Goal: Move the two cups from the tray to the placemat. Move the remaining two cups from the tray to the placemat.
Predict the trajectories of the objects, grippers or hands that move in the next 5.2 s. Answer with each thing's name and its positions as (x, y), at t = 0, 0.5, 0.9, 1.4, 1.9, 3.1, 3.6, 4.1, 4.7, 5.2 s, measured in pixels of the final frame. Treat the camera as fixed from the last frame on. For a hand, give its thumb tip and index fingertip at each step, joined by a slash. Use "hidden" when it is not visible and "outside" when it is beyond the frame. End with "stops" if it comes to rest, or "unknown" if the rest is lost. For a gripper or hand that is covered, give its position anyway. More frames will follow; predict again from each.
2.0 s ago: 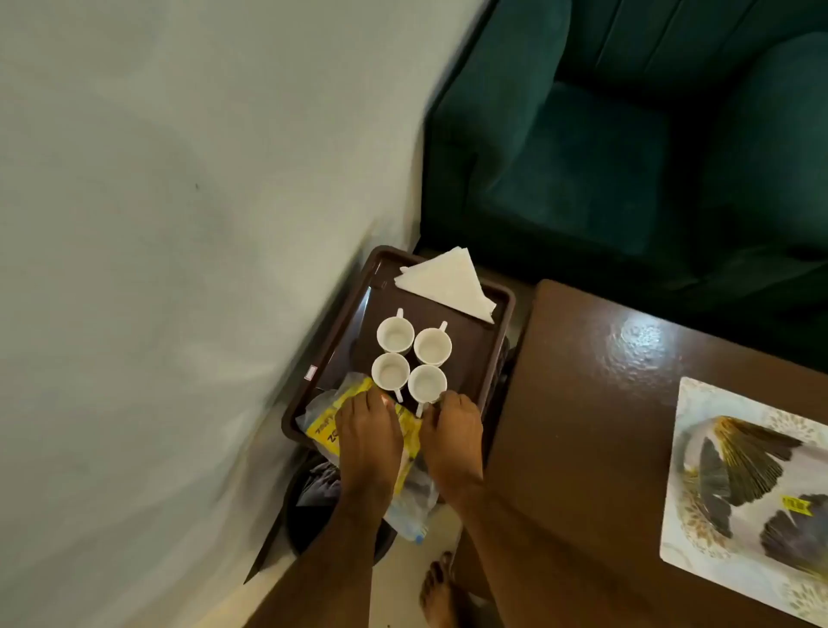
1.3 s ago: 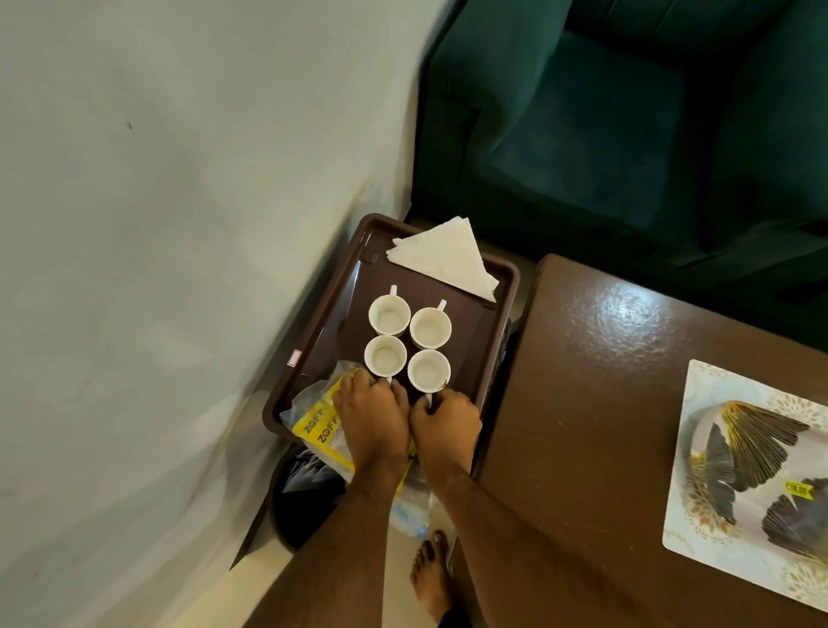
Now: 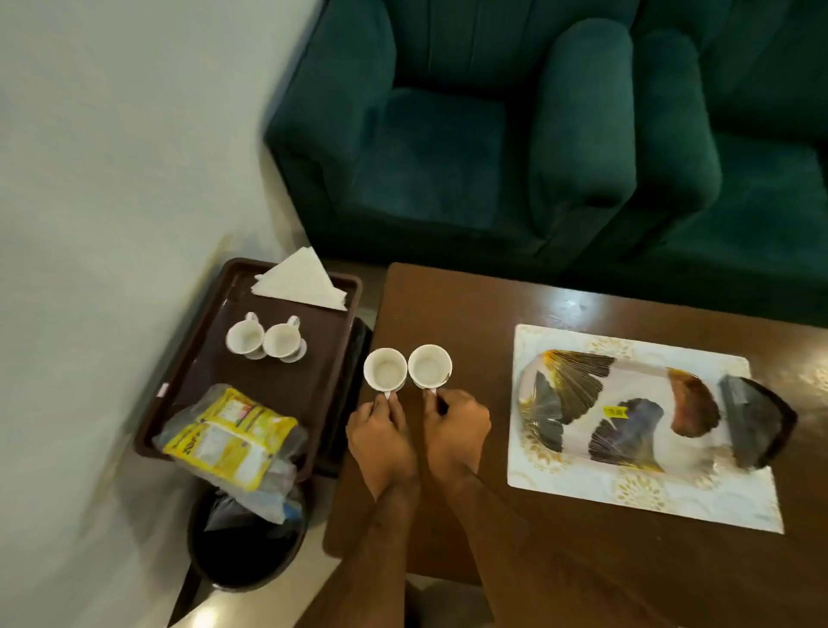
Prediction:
white cup: (384, 370) (566, 401) (606, 417) (608, 423) stops
white cup: (430, 366) (611, 405) (657, 427) (662, 433) stops
white cup: (246, 338) (246, 338) (246, 338) (246, 338) (246, 338) (246, 338) (250, 338) (253, 338) (250, 338) (261, 330)
white cup: (285, 342) (285, 342) (285, 342) (285, 342) (285, 342) (285, 342) (285, 342) (289, 342) (288, 338) (301, 331)
left hand: (391, 396)/(393, 415) (573, 428)/(569, 443) (609, 447)/(607, 452) (615, 450)/(608, 453) (618, 451)/(609, 453) (424, 400)/(395, 361) (267, 348)/(252, 323) (233, 339)/(251, 309) (223, 349)/(230, 354) (247, 345)/(248, 352)
right hand: (434, 391)/(430, 409) (610, 429)/(608, 440) (659, 449)/(653, 461) (665, 455)/(661, 467) (664, 456)/(659, 469) (460, 393)/(487, 354) (324, 351)/(316, 307) (296, 337)/(287, 316) (306, 340)/(305, 339) (319, 341)/(316, 344)

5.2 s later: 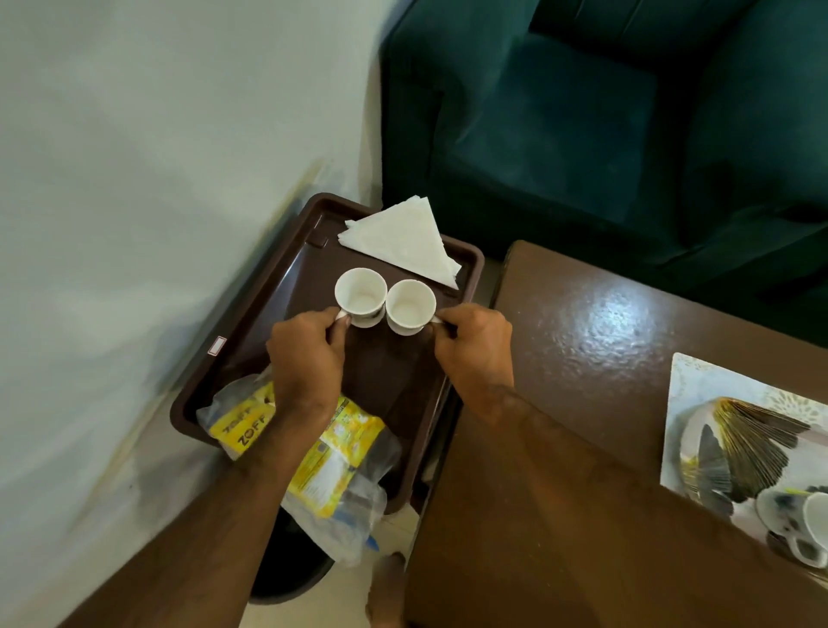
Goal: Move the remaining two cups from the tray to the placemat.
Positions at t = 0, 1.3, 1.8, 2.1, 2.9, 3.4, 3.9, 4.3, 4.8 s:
white cup: (361, 294) outside outside outside outside outside outside outside outside
white cup: (410, 306) outside outside outside outside outside outside outside outside
left hand: (343, 310)/(340, 320) (779, 431)/(802, 427) (790, 426)/(806, 428) outside outside (822, 421)/outside outside/(823, 428) outside/(822, 421) outside/(818, 432)
right hand: (438, 325)/(431, 328) outside outside outside outside outside outside stops

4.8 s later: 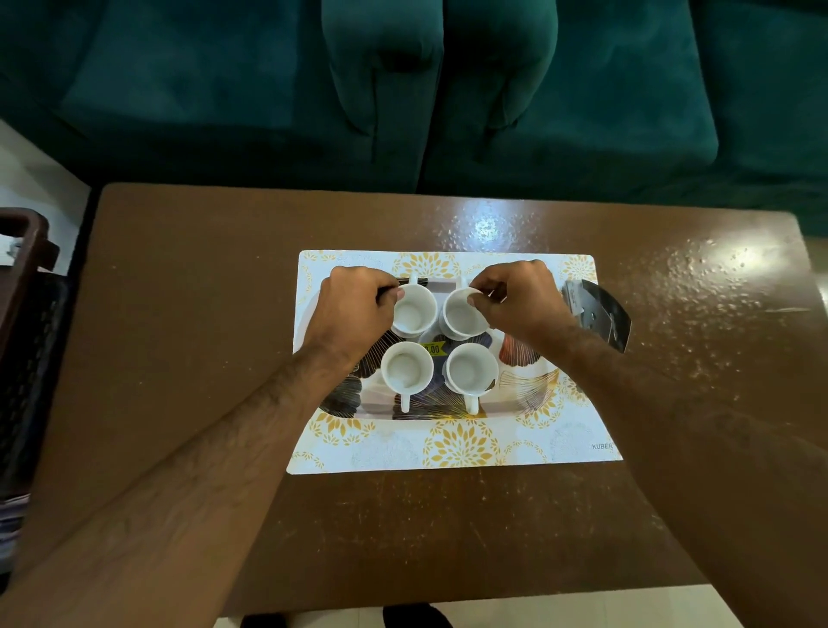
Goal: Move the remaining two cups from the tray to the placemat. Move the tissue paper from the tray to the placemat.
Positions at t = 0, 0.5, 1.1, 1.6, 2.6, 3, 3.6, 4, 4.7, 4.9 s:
left hand: (397, 285)/(398, 286) (329, 287)/(320, 249) (1, 317)/outside outside outside outside outside outside outside outside
right hand: (473, 296)/(474, 286) (384, 278)/(398, 227) (46, 317)/(52, 239) outside outside outside outside outside outside outside

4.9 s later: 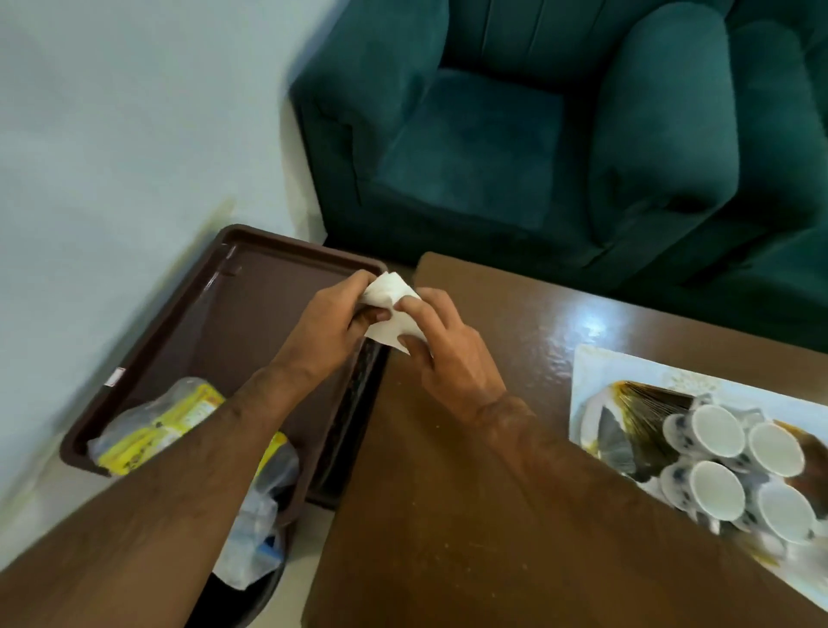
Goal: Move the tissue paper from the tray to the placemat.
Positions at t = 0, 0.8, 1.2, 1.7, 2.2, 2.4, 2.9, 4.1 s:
folded white tissues: (392, 308) (792, 393) outside outside outside outside outside outside
left hand: (388, 310)/(384, 292) (745, 405)/(791, 374) outside outside outside outside outside outside
right hand: (401, 338)/(397, 298) (799, 453)/(815, 411) outside outside outside outside outside outside

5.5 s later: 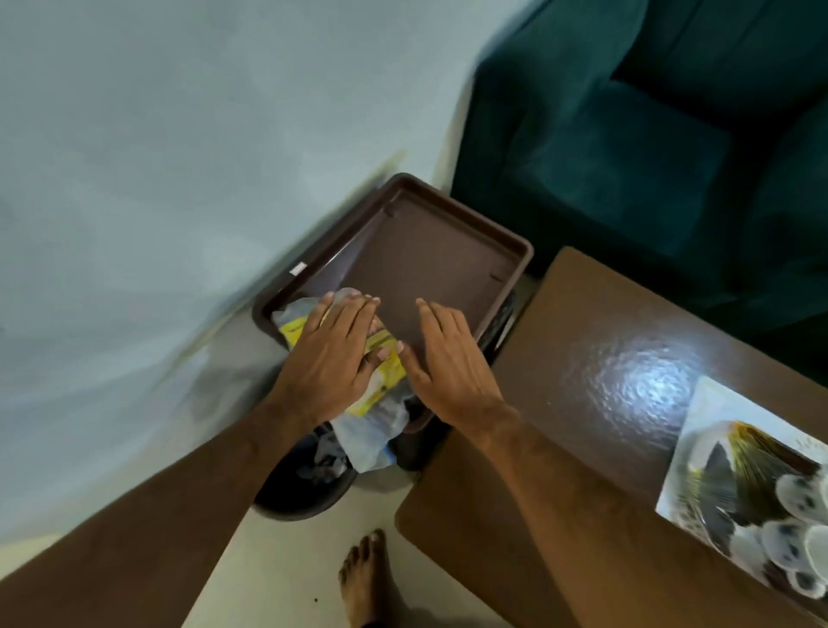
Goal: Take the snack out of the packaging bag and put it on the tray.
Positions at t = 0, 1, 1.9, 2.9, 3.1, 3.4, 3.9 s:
clear zip bag: (352, 375) (388, 273) (414, 277) (411, 260) (412, 253) (421, 238) (422, 187)
yellow snack packet: (356, 363) (403, 252) (425, 252) (414, 255) (411, 265) (427, 259) (413, 249)
left hand: (385, 341)/(368, 305) (371, 267)/(349, 240) (398, 254)/(402, 268) (403, 200)/(428, 198) (407, 203)/(373, 162) (394, 262)/(370, 224) (347, 187)/(362, 191)
right hand: (404, 341)/(424, 298) (416, 246)/(435, 227) (447, 251)/(458, 211) (440, 257)/(478, 202) (457, 222)/(469, 217) (460, 205)/(471, 201) (481, 158)/(504, 162)

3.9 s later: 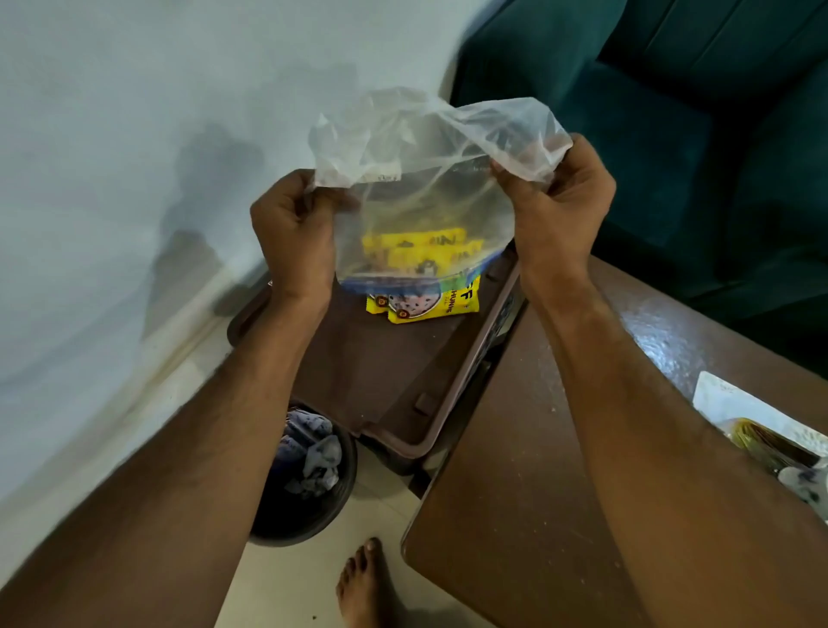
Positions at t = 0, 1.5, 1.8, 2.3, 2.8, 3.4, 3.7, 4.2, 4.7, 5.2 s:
clear zip bag: (427, 194) (408, 312) (443, 300) (416, 329) (367, 353) (183, 427) (248, 463) (285, 460) (278, 451) hidden
yellow snack packet: (409, 256) (390, 264) stops
left hand: (335, 192)/(354, 196) (381, 316)/(354, 288) (442, 338)/(416, 286) (396, 334)/(401, 316) (359, 371)/(358, 341) (193, 423)/(157, 416) (235, 463)/(230, 461) (276, 477)/(279, 478) (262, 469)/(266, 477) (262, 451)/(235, 415)
right hand: (492, 158)/(516, 161) (468, 303)/(483, 290) (471, 295)/(456, 291) (444, 311)/(460, 276) (393, 343)/(381, 320) (209, 426)/(215, 424) (257, 457)/(268, 440) (287, 482)/(299, 457) (296, 466)/(291, 450) (245, 478)/(248, 419)

